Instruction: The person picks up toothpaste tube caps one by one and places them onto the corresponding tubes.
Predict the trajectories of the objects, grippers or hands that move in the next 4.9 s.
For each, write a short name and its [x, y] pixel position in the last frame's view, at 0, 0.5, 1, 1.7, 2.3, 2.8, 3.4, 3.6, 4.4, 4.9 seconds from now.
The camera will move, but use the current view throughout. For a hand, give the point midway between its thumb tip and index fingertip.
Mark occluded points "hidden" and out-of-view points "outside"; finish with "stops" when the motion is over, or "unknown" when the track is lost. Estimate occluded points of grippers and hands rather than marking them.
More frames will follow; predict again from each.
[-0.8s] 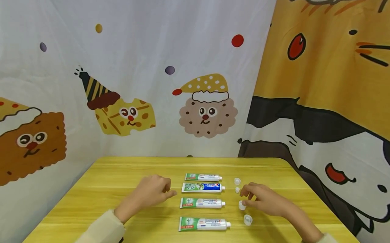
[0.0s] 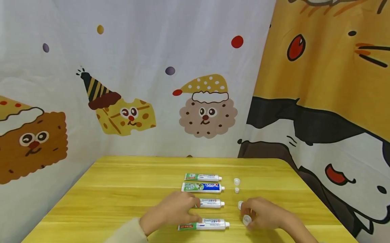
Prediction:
green and white toothpaste tube: [204, 225] [204, 225] [205, 223] [201, 204] [199, 199] stops
white toothpaste cap: [247, 219] [245, 221] [241, 208] [230, 187] [224, 185] [221, 187] stops
left hand: [202, 217] [207, 231] [205, 228] [202, 208] [199, 204] [200, 200] stops
right hand: [246, 225] [243, 226] [238, 211] [227, 190] [224, 184] [221, 188] [225, 189] [226, 189] [227, 192] [222, 189]

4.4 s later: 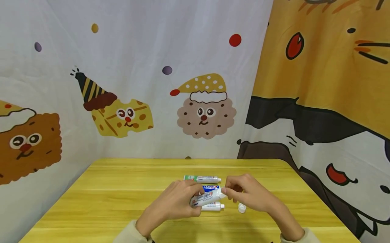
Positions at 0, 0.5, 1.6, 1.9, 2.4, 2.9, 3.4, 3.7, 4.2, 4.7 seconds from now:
green and white toothpaste tube: [199, 200] [199, 199] [199, 199] [199, 199] [199, 200] [199, 200] [199, 200] [200, 200] [201, 214] [201, 229]
white toothpaste cap: [222, 192] [222, 191] [221, 192] [222, 193] [222, 192] [223, 193] [223, 191] [223, 191] [225, 211] [225, 218]
left hand: [202, 204] [201, 204] [201, 204] [201, 203] [201, 204] [202, 204] [202, 204] [203, 205] [205, 218] [204, 234]
right hand: [226, 195] [221, 191] [224, 193] [221, 198] [224, 197] [220, 198] [221, 195] [223, 195] [220, 214] [219, 230]

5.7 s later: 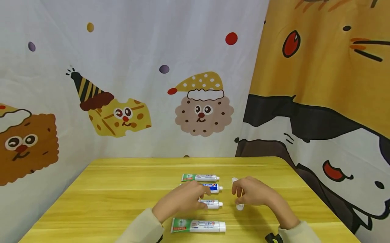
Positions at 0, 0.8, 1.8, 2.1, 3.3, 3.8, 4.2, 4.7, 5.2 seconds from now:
green and white toothpaste tube: [202, 204] [203, 205] [196, 193] stops
white toothpaste cap: [239, 206] [239, 205] [230, 192] [225, 188] [219, 187] stops
left hand: [210, 206] [207, 209] [202, 196] stops
right hand: [235, 202] [239, 209] [227, 192] [224, 191] [220, 190] stops

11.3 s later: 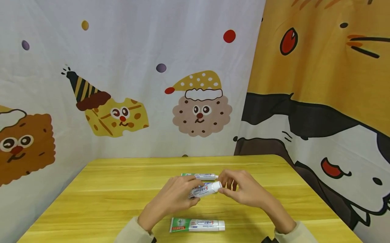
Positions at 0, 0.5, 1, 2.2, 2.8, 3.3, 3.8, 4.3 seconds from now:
green and white toothpaste tube: [196, 192] [196, 192] [196, 192] [196, 193] [196, 193] [197, 193] [199, 196] [201, 203]
white toothpaste cap: [218, 186] [218, 185] [218, 186] [218, 187] [218, 186] [219, 187] [221, 192] [220, 203]
left hand: [203, 195] [203, 195] [203, 194] [203, 194] [203, 194] [205, 194] [205, 199] [206, 206]
right hand: [220, 189] [220, 188] [220, 186] [222, 188] [219, 190] [216, 189] [217, 196] [216, 205]

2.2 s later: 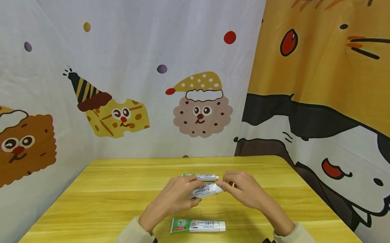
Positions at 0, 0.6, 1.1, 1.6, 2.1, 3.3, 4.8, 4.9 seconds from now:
green and white toothpaste tube: [197, 193] [197, 193] [197, 193] [200, 196] [201, 204] stops
white toothpaste cap: [219, 188] [218, 186] [220, 187] [222, 193] [221, 203] stops
blue and green toothpaste tube: [207, 185] [207, 185] [207, 185] [207, 185] [207, 185] [204, 187] [199, 190] [199, 190]
small white toothpaste cap: hidden hidden hidden hidden hidden [235, 194] [222, 179] [222, 180]
left hand: [204, 195] [204, 195] [205, 194] [206, 199] [207, 207] [206, 191] stops
right hand: [222, 189] [220, 190] [216, 190] [217, 196] [217, 205] [235, 196] [223, 181] [223, 182]

